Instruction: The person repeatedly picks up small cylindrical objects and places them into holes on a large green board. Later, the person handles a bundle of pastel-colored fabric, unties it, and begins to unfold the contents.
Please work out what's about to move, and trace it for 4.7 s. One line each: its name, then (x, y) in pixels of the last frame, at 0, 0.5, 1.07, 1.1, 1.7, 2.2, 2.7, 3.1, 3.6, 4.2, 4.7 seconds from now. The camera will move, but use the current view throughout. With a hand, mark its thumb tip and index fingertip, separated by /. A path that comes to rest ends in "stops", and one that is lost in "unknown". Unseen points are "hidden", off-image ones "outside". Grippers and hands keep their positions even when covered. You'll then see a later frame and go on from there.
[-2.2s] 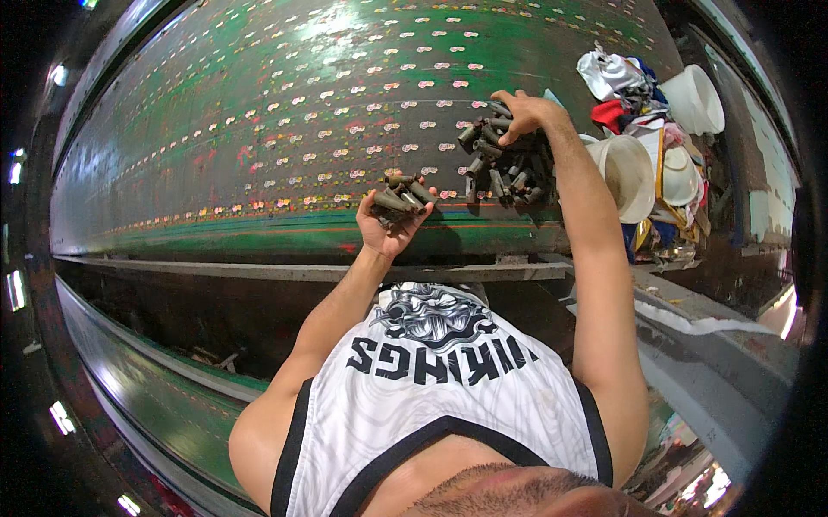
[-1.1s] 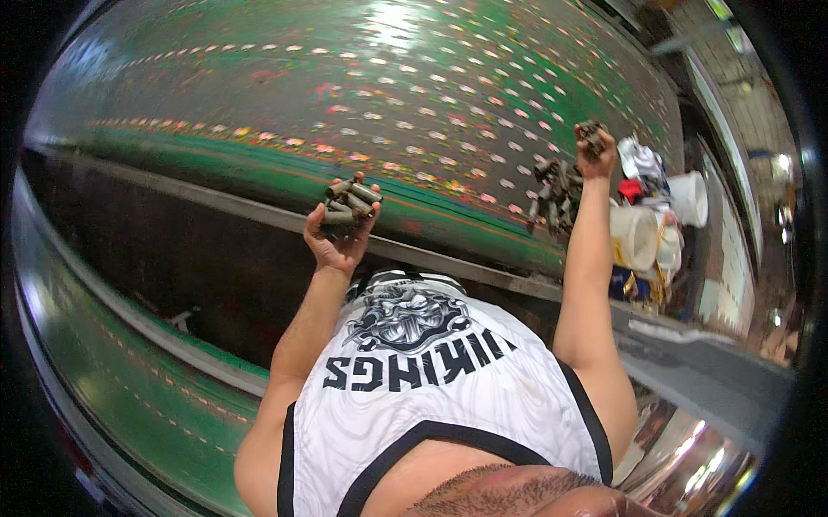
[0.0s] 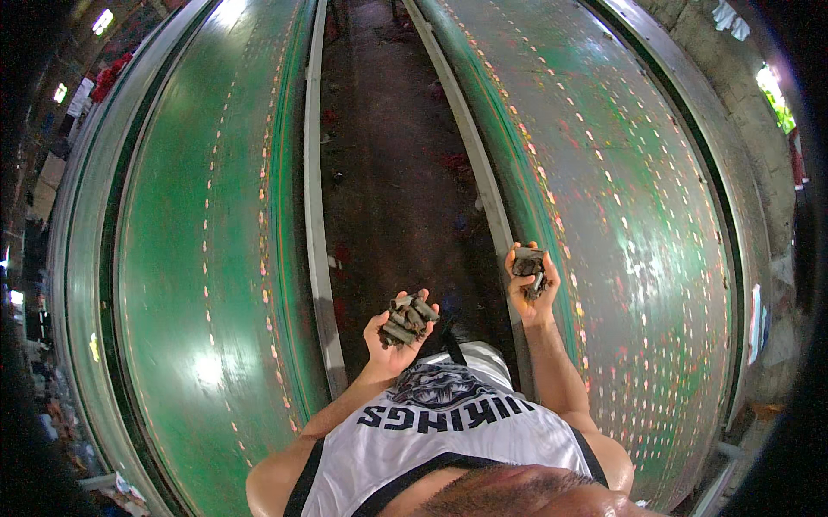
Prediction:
bunch of small grey metal cylinders: (406, 321) (378, 136) (346, 42) (345, 39) outside outside outside outside outside outside outside
bunch of small grey metal cylinders: (529, 270) (454, 148) (388, 36) (386, 29) outside outside outside outside outside outside outside
left hand: (387, 312)/(403, 294) (360, 131)/(370, 118) (336, 42)/(344, 35) (334, 38)/(342, 32) outside outside outside outside outside outside outside
right hand: (546, 253)/(534, 243) (461, 130)/(449, 131) (400, 28)/(391, 28) (397, 20)/(388, 21) outside outside outside outside outside outside outside

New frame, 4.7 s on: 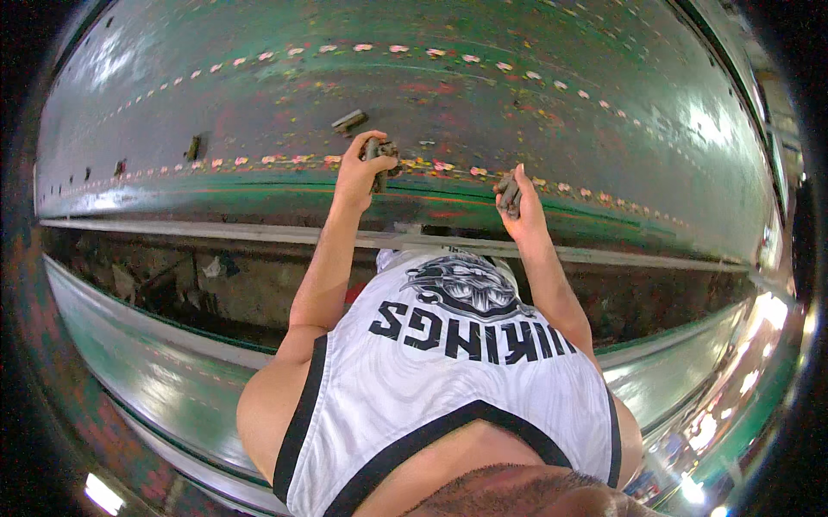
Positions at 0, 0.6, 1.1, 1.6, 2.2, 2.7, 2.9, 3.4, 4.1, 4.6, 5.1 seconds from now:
bunch of small grey metal cylinders: (380, 159) (482, 145) (474, 155) (479, 155) (463, 174) (595, 183) (617, 187) (618, 201) (691, 218) (693, 217) (718, 225)
bunch of small grey metal cylinders: (508, 194) (549, 225) (584, 261) (595, 277) (620, 244) (647, 228) (664, 206) (668, 221) (679, 286) (702, 277) (702, 267)
left hand: (393, 161)/(385, 138) (491, 151)/(487, 130) (480, 172)/(466, 148) (480, 179)/(476, 142) (473, 179)/(458, 163) (601, 189)/(600, 170) (617, 199)/(619, 181) (624, 206)/(617, 193) (694, 226)/(693, 214) (692, 223)/(696, 213) (717, 226)/(723, 221)
right hand: (523, 165)/(512, 175) (569, 209)/(556, 211) (602, 249)/(593, 247) (611, 267)/(603, 263) (631, 227)/(622, 228) (657, 214)/(648, 212) (663, 198)/(660, 196) (675, 211)/(669, 206) (684, 282)/(683, 276) (704, 277)/(704, 266) (703, 267)/(702, 255)

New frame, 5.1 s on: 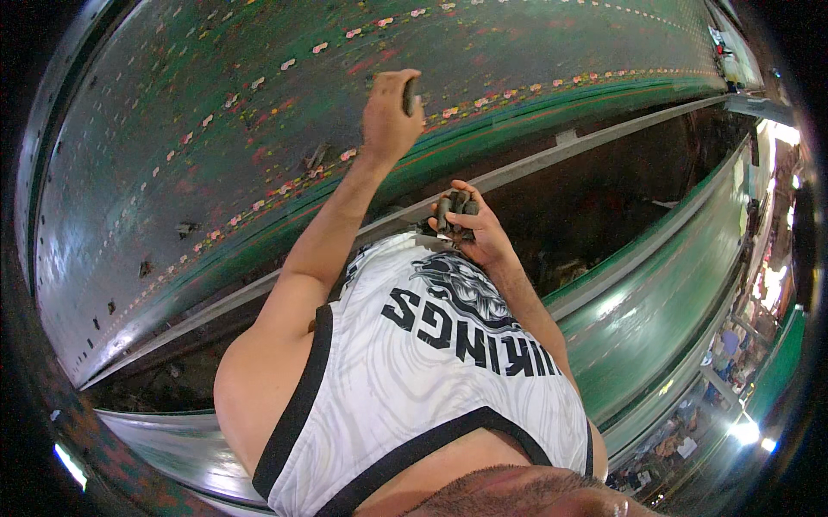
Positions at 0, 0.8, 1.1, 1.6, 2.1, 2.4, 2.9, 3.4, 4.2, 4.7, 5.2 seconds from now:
bunch of small grey metal cylinders: (409, 96) (445, 44) (489, 49) (495, 81) (499, 86) (549, 59) (582, 61) (592, 67) (645, 45) (671, 57) (683, 60)
bunch of small grey metal cylinders: (455, 215) (606, 181) (617, 162) (633, 118) (629, 107) (625, 72) (614, 58) (671, 101) (691, 115) (696, 104) (696, 99)
left hand: (416, 98)/(415, 74) (461, 50)/(446, 35) (492, 53)/(492, 35) (504, 87)/(494, 69) (512, 94)/(493, 74) (556, 69)/(546, 44) (590, 71)/(582, 52) (598, 75)/(590, 59) (649, 53)/(644, 41) (674, 62)/(671, 52) (686, 70)/(685, 55)
right hand: (449, 216)/(454, 182) (606, 179)/(609, 163) (618, 159)/(618, 144) (633, 119)/(627, 104) (630, 101)/(625, 92) (622, 76)/(620, 60) (614, 61)/(610, 47) (672, 98)/(669, 90) (692, 112)/(689, 107) (696, 102)/(692, 97) (698, 97)/(691, 92)

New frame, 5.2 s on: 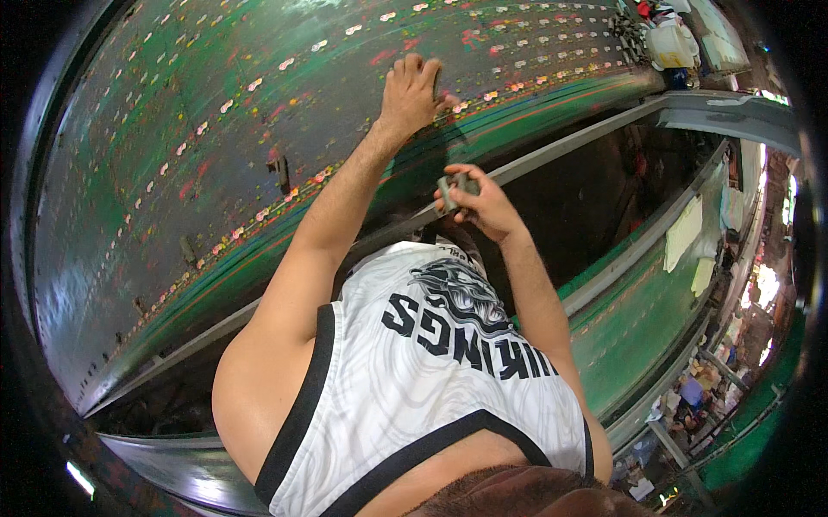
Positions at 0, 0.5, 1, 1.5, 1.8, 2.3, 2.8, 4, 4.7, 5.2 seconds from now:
bunch of small grey metal cylinders: (457, 191) (553, 141) (597, 156) (651, 102) (629, 71) hidden hidden hidden hidden hidden
left hand: (454, 104)/(438, 67) (546, 158)/(549, 124) (577, 94)/(571, 64) (618, 69)/(612, 74) (628, 55)/(632, 62) (631, 59)/(628, 45) (629, 56)/(628, 48) (627, 48)/(626, 41) (688, 198)/(688, 193) (628, 149)/(623, 141)
right hand: (451, 190)/(448, 172) (546, 136)/(544, 121) (609, 145)/(597, 136) (654, 97)/(648, 89) (655, 88)/(657, 78) (648, 98)/(643, 90) (636, 98)/(633, 85) (648, 125)/(658, 120) (681, 203)/(686, 207) (677, 201)/(683, 205)

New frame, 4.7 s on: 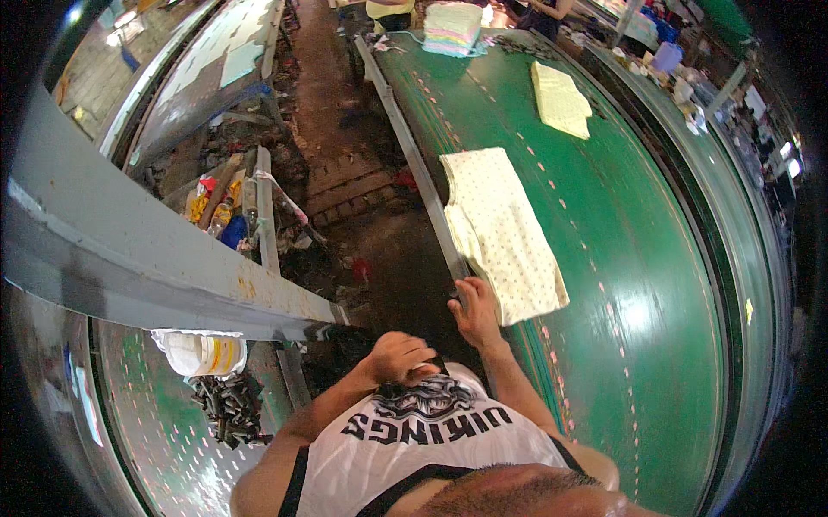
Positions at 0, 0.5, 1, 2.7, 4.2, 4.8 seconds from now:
left hand: (437, 368)/(429, 356) (382, 293)/(372, 295) (379, 233)/(372, 239) (300, 44)/(301, 45) (352, 2)/(354, 2) outside
right hand: (453, 303)/(460, 282) (451, 293)/(457, 272) (387, 172)/(389, 158) (329, 46)/(333, 40) (356, 15)/(363, 14) (420, 5)/(428, 3)

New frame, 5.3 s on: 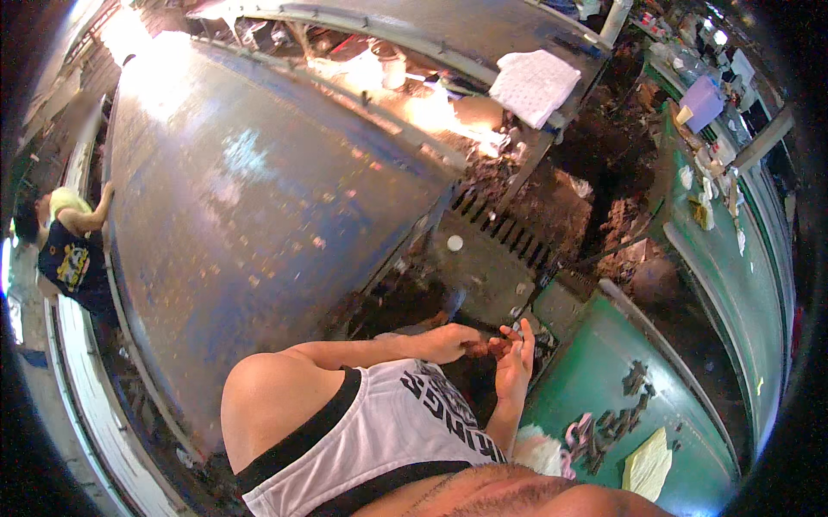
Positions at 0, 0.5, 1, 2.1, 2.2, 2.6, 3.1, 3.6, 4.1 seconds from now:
left hand: (471, 349)/(479, 349) (567, 188)/(565, 191) (616, 154)/(608, 157) (627, 65)/(626, 70) (629, 65)/(629, 70) (649, 47)/(648, 52) (655, 34)/(654, 39) (610, 1)/(612, 8) outside
right hand: (518, 341)/(523, 319) (611, 227)/(609, 223) (625, 142)/(620, 142) (640, 83)/(640, 84) (640, 79)/(640, 79) (655, 59)/(655, 59) (652, 53)/(651, 56) (612, 12)/(606, 13) outside

